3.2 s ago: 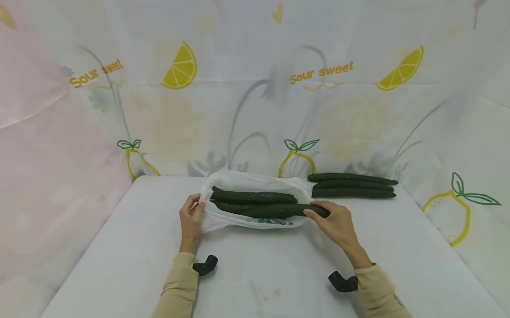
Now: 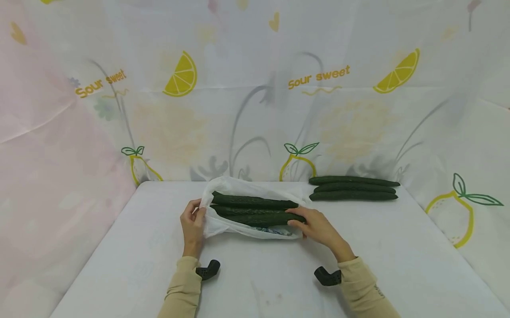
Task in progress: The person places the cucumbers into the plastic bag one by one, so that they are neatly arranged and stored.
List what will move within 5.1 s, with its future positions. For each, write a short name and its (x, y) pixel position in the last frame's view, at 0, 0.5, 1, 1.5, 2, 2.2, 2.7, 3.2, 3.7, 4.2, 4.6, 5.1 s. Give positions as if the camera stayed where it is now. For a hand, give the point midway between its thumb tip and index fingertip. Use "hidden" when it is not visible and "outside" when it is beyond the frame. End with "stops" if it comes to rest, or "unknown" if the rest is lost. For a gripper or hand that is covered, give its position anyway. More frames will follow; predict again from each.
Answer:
right hand: (283, 220) (286, 222) (294, 225) (297, 223) (298, 215) (296, 211) (300, 208) (319, 198) (357, 197) (366, 204) (377, 199) (380, 194)

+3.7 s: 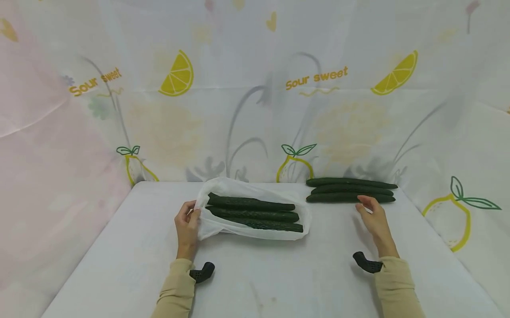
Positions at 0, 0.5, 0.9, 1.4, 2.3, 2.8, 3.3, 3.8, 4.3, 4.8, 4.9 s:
dark green cucumber: (350, 198) (350, 198) (350, 198) (348, 196) (348, 203) (347, 205) (346, 206) (348, 212) (353, 207) (356, 199) (356, 198)
right hand: (355, 200) (363, 207) (374, 202) (378, 196) (370, 203) (368, 206) (369, 209) (370, 219) (375, 216) (380, 211) (379, 210)

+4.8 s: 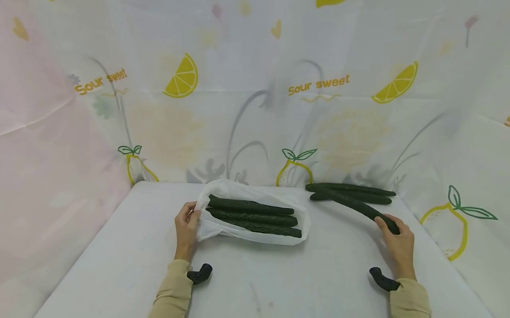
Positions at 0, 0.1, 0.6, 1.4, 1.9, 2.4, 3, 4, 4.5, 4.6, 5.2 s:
dark green cucumber: (355, 204) (355, 203) (355, 197) (339, 194) (319, 197) (302, 202) (284, 208) (263, 213) (258, 215) (257, 215) (253, 216)
right hand: (378, 217) (378, 216) (377, 210) (362, 203) (343, 203) (326, 206) (311, 210) (290, 215) (282, 216) (281, 217) (276, 216)

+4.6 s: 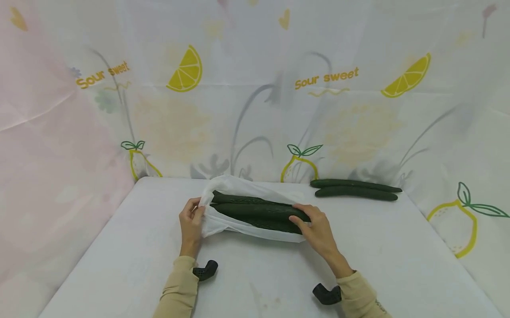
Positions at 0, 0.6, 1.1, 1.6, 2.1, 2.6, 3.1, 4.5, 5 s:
dark green cucumber: (262, 212) (258, 213) (256, 212) (252, 212) (251, 212) (251, 212) (251, 212) (256, 212) (258, 213)
right hand: (287, 214) (282, 213) (277, 213) (274, 212) (272, 212) (272, 213) (273, 212) (281, 213) (293, 206)

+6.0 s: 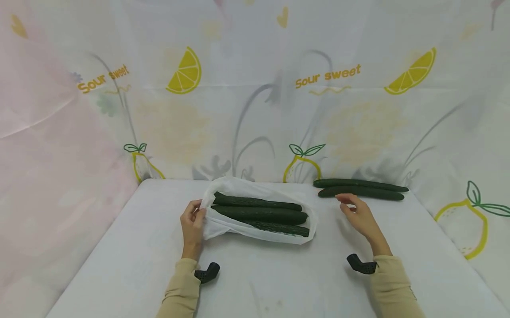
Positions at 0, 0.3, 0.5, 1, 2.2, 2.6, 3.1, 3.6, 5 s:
curved dark green cucumber: (361, 191) (361, 191) (361, 191) (361, 191) (359, 192) (359, 198) (353, 201) (353, 206) (359, 201)
right hand: (335, 201) (347, 209) (354, 210) (375, 204) (388, 197) (384, 198) (376, 206) (377, 217) (381, 212)

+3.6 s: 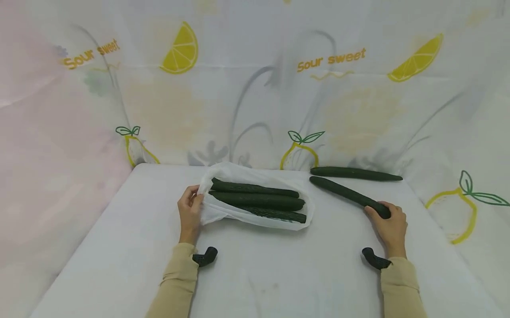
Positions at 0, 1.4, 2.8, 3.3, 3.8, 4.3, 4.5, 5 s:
curved dark green cucumber: (351, 194) (356, 190) (339, 175) (321, 177) (299, 182) (281, 188) (276, 188) (264, 189)
right hand: (372, 205) (376, 201) (362, 183) (345, 182) (321, 186) (302, 190) (298, 191) (288, 190)

